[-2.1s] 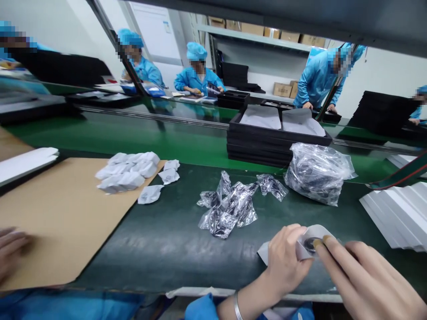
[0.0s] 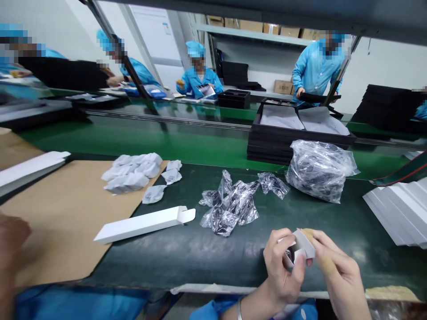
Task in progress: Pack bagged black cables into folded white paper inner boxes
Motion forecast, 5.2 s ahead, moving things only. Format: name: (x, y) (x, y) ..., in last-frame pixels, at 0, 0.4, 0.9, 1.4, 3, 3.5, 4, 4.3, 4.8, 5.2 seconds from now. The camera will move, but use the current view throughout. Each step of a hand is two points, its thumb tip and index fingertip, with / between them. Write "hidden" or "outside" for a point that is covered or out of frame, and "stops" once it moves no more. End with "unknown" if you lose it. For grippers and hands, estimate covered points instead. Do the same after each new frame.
long white paper box: (297, 249) (301, 255) (299, 259) (295, 260) outside hidden hidden hidden hidden hidden
long white paper box: (143, 224) (143, 224) (143, 224) (143, 224) (147, 225) (183, 237) (272, 265) (273, 239) (283, 246) (278, 244)
bagged black cable: (247, 210) (247, 210) (247, 210) (247, 210) (247, 210) (247, 210) (248, 208) (272, 202) (294, 241) (283, 243)
left hand: (298, 255)/(294, 238) (313, 270)/(298, 235) (308, 269)/(295, 247) (303, 268)/(296, 261) (178, 214)/(186, 209) unknown
right hand: (312, 253)/(297, 247) (306, 262)/(298, 247) (307, 269)/(298, 253) (307, 269)/(299, 262) outside (347, 225)/(345, 214) (245, 208)/(251, 201) (272, 202)/(274, 199) (309, 263)/(286, 248) (307, 254)/(293, 242)

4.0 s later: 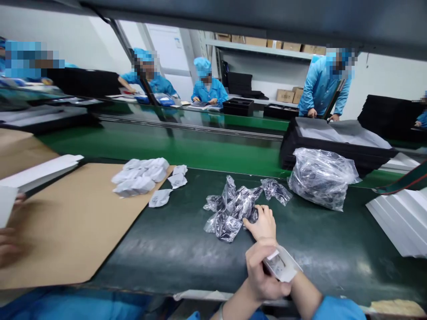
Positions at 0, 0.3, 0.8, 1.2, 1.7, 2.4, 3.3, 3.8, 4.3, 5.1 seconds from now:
long white paper box: (280, 265) (279, 243) (289, 250) (284, 249) (287, 252) (290, 257) (403, 219) outside hidden hidden
long white paper box: hidden hidden hidden hidden hidden hidden (177, 225) (202, 218) (231, 209) (277, 233)
bagged black cable: (252, 214) (275, 209) (299, 247) (289, 249) (286, 258) hidden hidden hidden hidden hidden
bagged black cable: (276, 191) (276, 191) (276, 191) (276, 191) (276, 191) (276, 191) (276, 191) (276, 191) (276, 191) (280, 210)
left hand: (287, 276)/(270, 249) (288, 250)/(270, 231) (304, 257)/(286, 236) (299, 259)/(277, 234) (297, 266)/(286, 244) (299, 270)/(289, 238) (229, 233)/(234, 221) unknown
right hand: (248, 214)/(254, 207) (275, 208)/(277, 205) (314, 268)/(291, 253) (311, 260)/(297, 247) (308, 256)/(290, 248) (305, 270)/(299, 255) outside outside (395, 251)/(343, 224) (284, 215)/(288, 207)

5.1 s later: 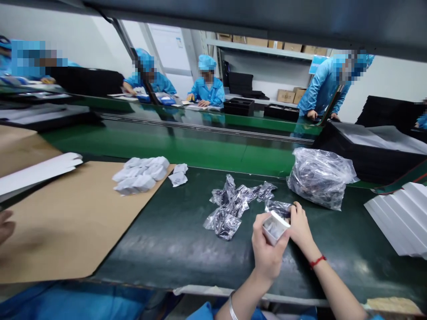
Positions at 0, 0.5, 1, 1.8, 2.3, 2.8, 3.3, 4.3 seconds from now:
long white paper box: (274, 228) (279, 235) (280, 240) (286, 239) (285, 236) (284, 240) (288, 247) (291, 243)
bagged black cable: (279, 209) (308, 218) (303, 244) (296, 236) (286, 237) (284, 241) hidden hidden
left hand: (285, 230)/(272, 216) (289, 239)/(279, 222) (297, 241)/(285, 222) (306, 246)/(291, 218) (291, 240)/(285, 216) (292, 242)/(286, 228) (307, 254)/(295, 233) (299, 252)/(291, 232)
right hand: (282, 213)/(286, 206) (319, 221)/(314, 215) (322, 281)/(310, 263) (312, 248)/(308, 246) (307, 247)/(298, 243) (323, 244)/(316, 227) (303, 251)/(298, 243) (302, 267)/(295, 255)

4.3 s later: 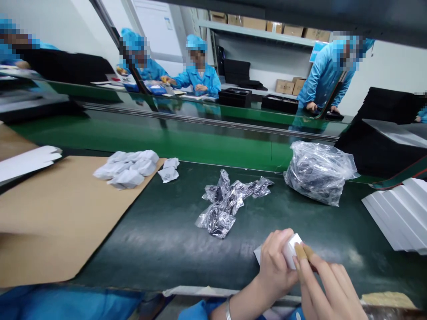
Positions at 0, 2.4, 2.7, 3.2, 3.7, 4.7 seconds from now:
long white paper box: hidden (194, 259) (218, 263) (275, 229) (271, 235) (281, 237)
bagged black cable: (216, 222) (233, 229) (254, 219) (263, 221) (288, 228) (278, 235)
left hand: (296, 254)/(287, 234) (199, 260)/(186, 248) (218, 263)/(215, 254) (281, 235)/(276, 219) (294, 244)/(280, 221) (295, 246)/(279, 223)
right hand: (299, 271)/(291, 259) (234, 237)/(235, 216) (262, 233)/(256, 219) unknown

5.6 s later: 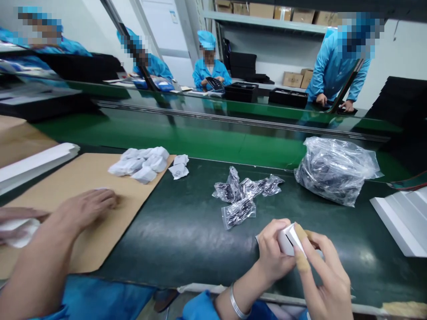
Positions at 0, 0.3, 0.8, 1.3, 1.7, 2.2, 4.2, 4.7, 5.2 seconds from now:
long white paper box: (287, 240) (286, 240) (295, 239) outside hidden hidden hidden hidden hidden
long white paper box: hidden hidden hidden hidden (155, 211) (155, 211) (150, 245) (144, 256) (228, 280)
handful of bagged black cables: hidden hidden hidden hidden hidden hidden hidden outside (268, 201)
left hand: (303, 245)/(284, 227) (295, 247)/(286, 224) (291, 241)/(288, 224) (271, 228)/(264, 217) (272, 231)/(269, 218) (270, 231)/(272, 222) (197, 216)/(183, 210) (190, 220)/(177, 214) (243, 257)/(231, 244)
right hand: (300, 254)/(290, 232) (292, 259)/(288, 240) (288, 247)/(289, 226) outside (418, 207)/(412, 195) (345, 181)/(325, 154) (308, 159)/(310, 152) (408, 96)/(426, 86) (277, 212)/(279, 194)

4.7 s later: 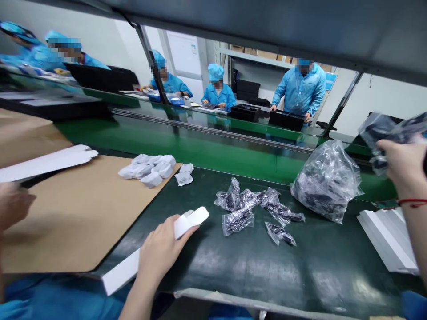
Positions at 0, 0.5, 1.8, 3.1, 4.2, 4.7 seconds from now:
long white paper box: (153, 252) (244, 249) (294, 245) (296, 242) (293, 245) (299, 248)
bagged black cable: hidden (278, 218) hidden (293, 247) (289, 247) hidden
handful of bagged black cables: (390, 138) (269, 205) stops
left hand: (195, 223)/(181, 218) (247, 250)/(237, 239) (308, 256)/(295, 243) (303, 250)/(292, 235) (301, 252)/(281, 228) (312, 265)/(304, 245)
right hand: (372, 133)/(383, 127) (274, 222)/(276, 205) unknown

